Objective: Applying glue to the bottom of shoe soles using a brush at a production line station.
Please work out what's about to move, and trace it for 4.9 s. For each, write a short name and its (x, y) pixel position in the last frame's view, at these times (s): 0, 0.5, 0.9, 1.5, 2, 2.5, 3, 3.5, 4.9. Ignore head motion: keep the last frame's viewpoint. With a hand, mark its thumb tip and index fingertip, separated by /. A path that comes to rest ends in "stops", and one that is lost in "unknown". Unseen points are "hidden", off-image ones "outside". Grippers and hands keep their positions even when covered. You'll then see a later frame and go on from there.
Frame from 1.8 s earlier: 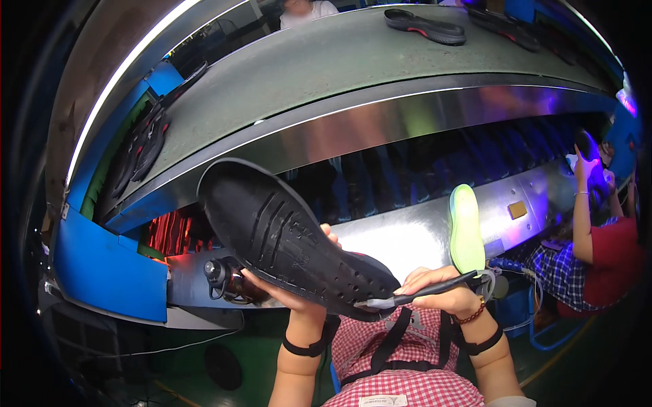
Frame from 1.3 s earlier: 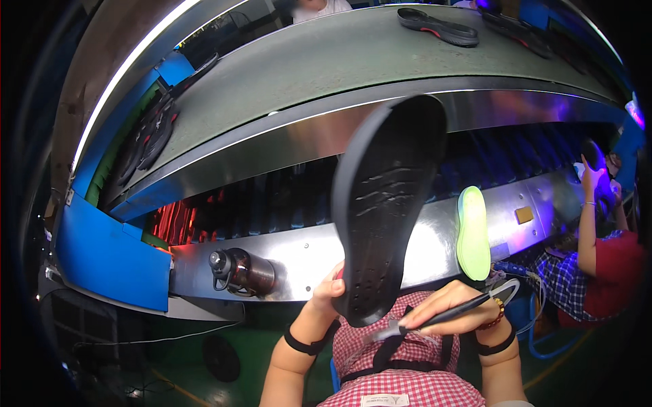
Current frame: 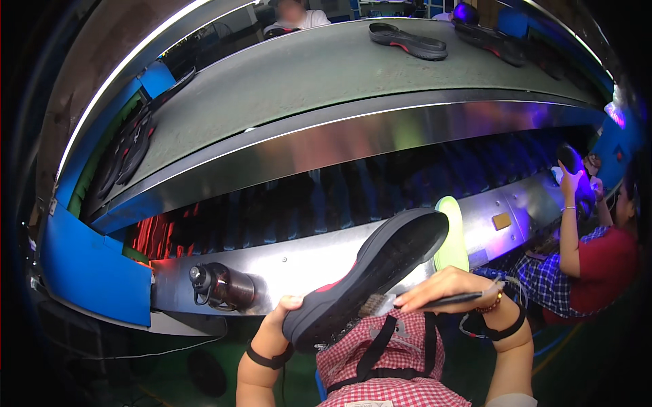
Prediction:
black shoe sole with red accent: (365, 277) (327, 278) (355, 295) (328, 269) (336, 279) (309, 272) (299, 277) (297, 274) (316, 210)
black-handled glue brush with feed tube: (420, 302) (426, 310) (388, 282) (372, 318) (377, 303) (398, 305) (412, 308) (403, 319) (389, 289)
left hand: (293, 300)/(326, 294) (268, 266)/(299, 259) (312, 266)/(359, 257) (282, 268)/(322, 245) (279, 270)/(338, 247) (250, 282)/(305, 235) (239, 292)/(291, 239) (231, 289)/(280, 235) (289, 281)/(337, 234)
right hand: (427, 313)/(408, 310) (420, 323)/(410, 310) (380, 289)/(375, 281) (369, 320)/(365, 312) (369, 316)/(360, 304) (387, 317)/(378, 304) (403, 324)/(392, 312) (396, 331)/(387, 324) (390, 293)/(380, 281)

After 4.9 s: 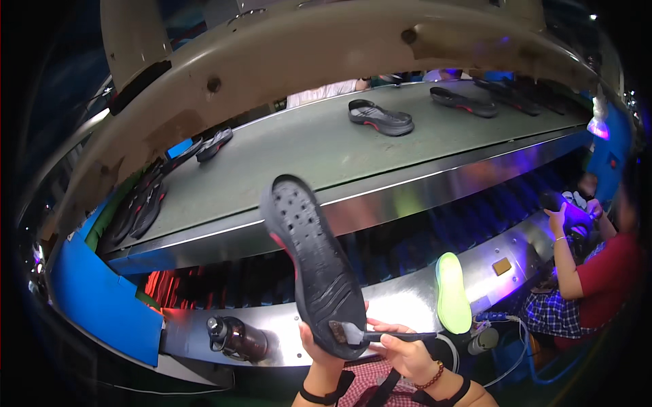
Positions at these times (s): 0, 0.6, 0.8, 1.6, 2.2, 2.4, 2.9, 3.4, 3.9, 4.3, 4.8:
black shoe sole with red accent: (318, 270) (345, 262) (366, 270) (393, 324) (384, 331) (389, 329) (385, 337) (374, 326) (376, 307) (380, 315) (372, 307)
black-handled glue brush with feed tube: (385, 336) (390, 354) (399, 347) (416, 370) (430, 366) (432, 360) (437, 355) (445, 342) (414, 313) (400, 305) (410, 357)
left hand: (294, 326)/(336, 289) (302, 318)/(349, 290) (317, 322)/(358, 300) (361, 336)/(382, 338) (353, 347)/(372, 351) (349, 349)/(367, 352) (338, 357)/(357, 360) (331, 351)/(348, 349) (341, 331)/(366, 326) (348, 337)/(369, 332) (335, 339)/(354, 328)
right hand: (386, 339)/(376, 329) (382, 366)/(373, 355) (392, 365)/(382, 355) (419, 377)/(399, 378) (433, 368)/(412, 369) (439, 361)/(416, 365) (447, 360)/(425, 361) (440, 353)/(427, 348) (408, 317)/(403, 310) (392, 313)/(395, 298) (436, 343)/(413, 347)

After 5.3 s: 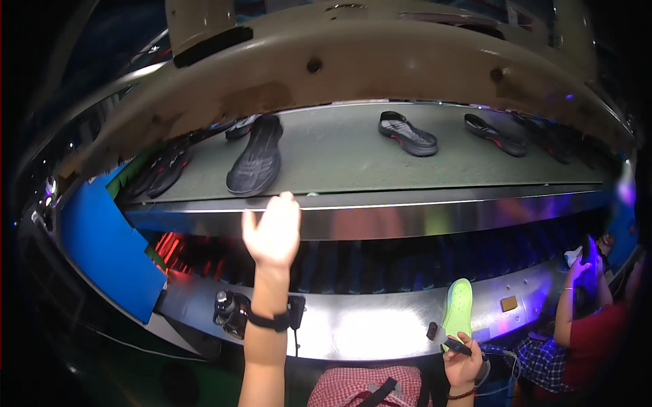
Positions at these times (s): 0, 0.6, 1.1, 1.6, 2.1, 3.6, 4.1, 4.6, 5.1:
black shoe sole with red accent: (407, 134) (407, 134) (407, 134) (407, 134) (407, 134) (407, 134) (407, 134) (406, 156) (392, 197)
black-handled glue brush with feed tube: (450, 342) (451, 343) (457, 341) (458, 341) (457, 342) (460, 327) (465, 326) (472, 324) (478, 322)
left hand: (252, 212)/(279, 192) outside outside outside outside (407, 185)/(409, 155) (409, 184)/(414, 139) (403, 194)/(397, 180) (387, 250)/(389, 224)
right hand: (478, 340)/(461, 333) (477, 340)/(460, 336) (483, 340)/(468, 335) (484, 339)/(468, 334) (484, 340)/(468, 335) (513, 309)/(500, 305) (594, 231)/(590, 226) (517, 303)/(508, 297) (491, 331)/(477, 321)

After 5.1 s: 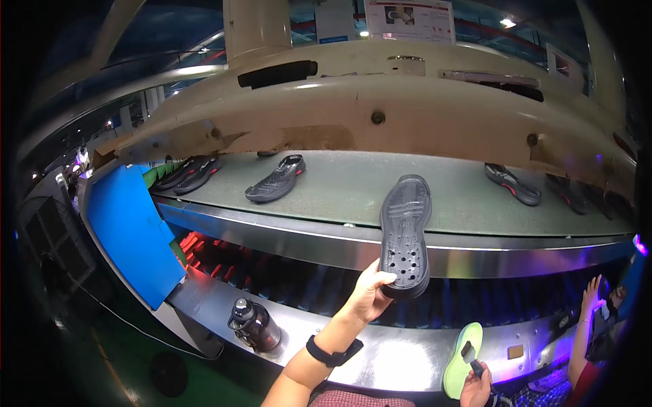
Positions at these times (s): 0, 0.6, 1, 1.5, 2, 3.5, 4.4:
black shoe sole with red accent: (405, 234) (399, 363) (396, 370) (400, 368) (378, 349) (358, 337) (344, 332)
black-handled glue brush with feed tube: (475, 364) (440, 368) (428, 360) (427, 344) (396, 395) (413, 396) (419, 406)
left hand: (395, 281)/(402, 258) (371, 360)/(409, 365) (359, 352)/(407, 359) (367, 351)/(409, 355) (345, 341)/(381, 339) (314, 341)/(370, 331) (294, 336)/(354, 320)
right hand: (485, 375)/(474, 363) (440, 371)/(441, 362) (425, 361)/(424, 353) (419, 344)/(418, 336) (390, 399)/(391, 390) (399, 403)/(397, 394) outside/(404, 400)

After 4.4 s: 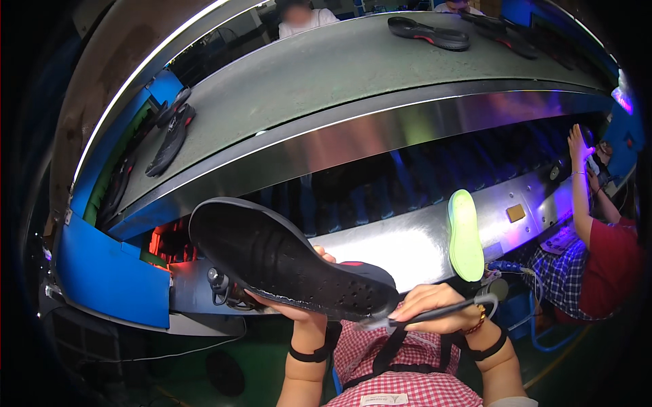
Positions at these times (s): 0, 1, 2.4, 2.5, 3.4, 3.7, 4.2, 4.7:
black shoe sole with red accent: (285, 263) (378, 224) (388, 281) (382, 282) (397, 308) (396, 305) (380, 333) (381, 333)
black-handled glue brush with feed tube: (421, 315) (418, 316) (443, 294) (456, 296) (440, 281) (439, 288) (419, 325) (422, 330)
left hand: (248, 288)/(296, 242) (332, 296)/(367, 260) (340, 296)/(363, 287) (328, 294)/(360, 285) (339, 292)/(379, 297) (313, 288)/(368, 291) (322, 320)/(309, 301) (350, 324)/(323, 301)
right hand: (409, 325)/(400, 314) (413, 337)/(399, 328) (442, 307)/(430, 301) (449, 310)/(437, 304) (445, 286)/(431, 285) (439, 292)/(429, 289) (421, 327)/(415, 324) (421, 334)/(416, 329)

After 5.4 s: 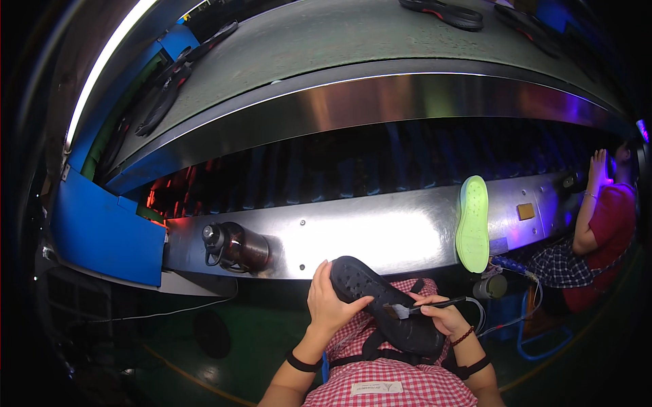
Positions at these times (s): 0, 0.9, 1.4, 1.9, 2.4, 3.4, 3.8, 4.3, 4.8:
black shoe sole with red accent: (386, 307) (381, 309) (384, 304) (377, 268) (391, 276) (352, 254) (343, 249) (335, 245) (341, 236)
black-handled glue brush with feed tube: (425, 307) (423, 310) (419, 306) (422, 294) (425, 254) (423, 291) (425, 285) (441, 293) (432, 284)
left hand: (369, 297)/(332, 264) (299, 267)/(312, 258) (319, 283)/(360, 263) (314, 251)/(362, 228) (323, 249)/(372, 226) (287, 250)/(338, 213) (269, 258)/(317, 207) (262, 254)/(301, 204) (259, 251)/(300, 197)
right hand: (422, 311)/(417, 305) (421, 315)/(416, 309) (421, 307)/(415, 301) (412, 299)/(411, 286) (412, 263)/(405, 249) (407, 301)/(399, 289) (413, 298)/(408, 285) (424, 300)/(419, 290) (424, 297)/(418, 287)

